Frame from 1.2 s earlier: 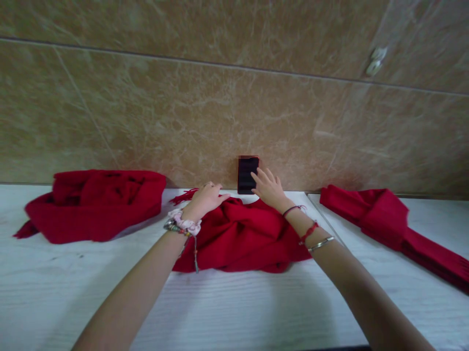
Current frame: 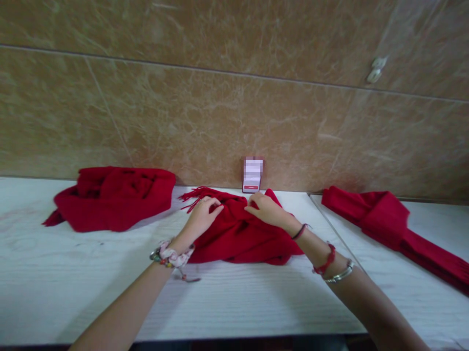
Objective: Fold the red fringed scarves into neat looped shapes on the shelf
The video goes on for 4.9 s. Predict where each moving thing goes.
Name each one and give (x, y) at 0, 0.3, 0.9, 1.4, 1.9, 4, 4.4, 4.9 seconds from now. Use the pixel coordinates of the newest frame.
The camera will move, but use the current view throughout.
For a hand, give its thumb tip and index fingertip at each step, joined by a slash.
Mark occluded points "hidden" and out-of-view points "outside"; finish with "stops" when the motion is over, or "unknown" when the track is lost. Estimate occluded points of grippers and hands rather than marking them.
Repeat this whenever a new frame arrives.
red fringed scarf: (243, 232) (242, 234) (247, 230) (246, 230) (249, 228) (260, 216) (259, 231) (266, 222)
left hand: (222, 206)/(220, 210) (219, 206)/(220, 210) (197, 194)/(198, 204) (227, 190)/(227, 194) (196, 185)/(200, 189) (232, 188)/(233, 190) (249, 195)/(250, 197) (239, 203)/(238, 206)
right hand: (245, 208)/(247, 208) (240, 207)/(241, 209) (297, 212)/(295, 214) (268, 197)/(269, 193) (294, 189)/(293, 194) (320, 167)/(318, 164) (257, 205)/(251, 197) (283, 175)/(281, 180)

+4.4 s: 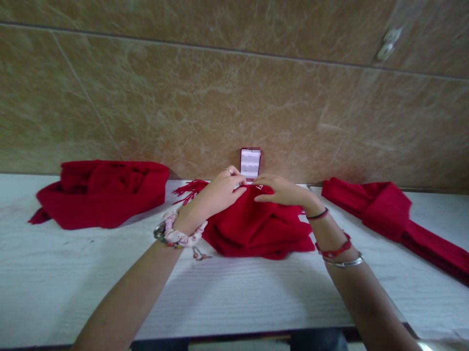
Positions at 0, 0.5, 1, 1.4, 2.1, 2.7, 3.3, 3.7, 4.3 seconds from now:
red fringed scarf: (256, 225) (263, 216) (266, 216) (266, 217) (270, 222) (270, 215) (272, 223) (273, 219) (269, 216)
left hand: (245, 188)/(246, 191) (235, 196)/(235, 200) (242, 186)/(241, 188) (240, 191)/(240, 191) (243, 192)/(242, 188) (233, 187)/(231, 186) (242, 196)/(243, 196) unknown
right hand: (255, 199)/(248, 190) (282, 167)/(280, 172) (283, 177)/(275, 174) (257, 183)/(256, 183) (250, 192)/(247, 186) (287, 171)/(288, 172) (256, 191)/(261, 190) (278, 168)/(282, 169) (291, 165)/(287, 167)

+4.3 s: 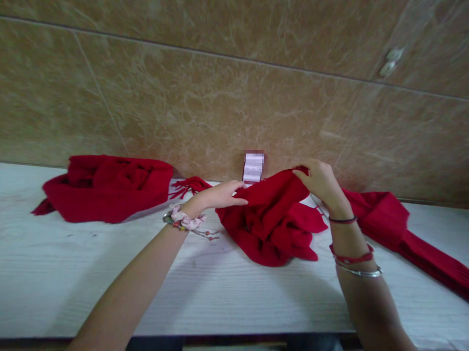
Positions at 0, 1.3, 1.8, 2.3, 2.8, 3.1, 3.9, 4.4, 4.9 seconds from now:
red fringed scarf: (271, 218) (268, 222) (269, 214) (274, 206) (265, 213) (266, 203) (259, 229) (261, 220) (264, 228)
left hand: (247, 201)/(249, 193) (244, 199)/(245, 200) (239, 188)/(247, 183) (235, 184)/(239, 185) (225, 185)/(223, 190) (215, 178)/(215, 180) (218, 197)/(215, 200) (196, 180)/(201, 182) (219, 175)/(219, 179)

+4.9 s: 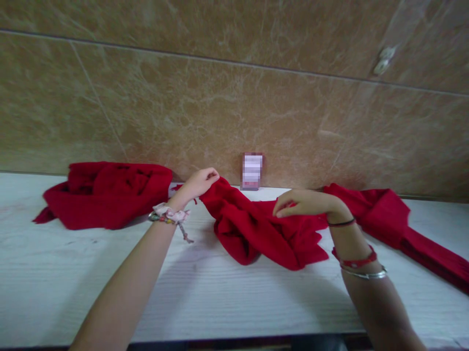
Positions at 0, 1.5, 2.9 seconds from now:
red fringed scarf: (264, 229) (266, 221) (275, 216)
left hand: (218, 177)/(218, 182) (247, 179)/(241, 184) (242, 181)/(239, 183)
right hand: (276, 216)/(275, 219) (287, 168)/(290, 168) (284, 173)/(283, 173)

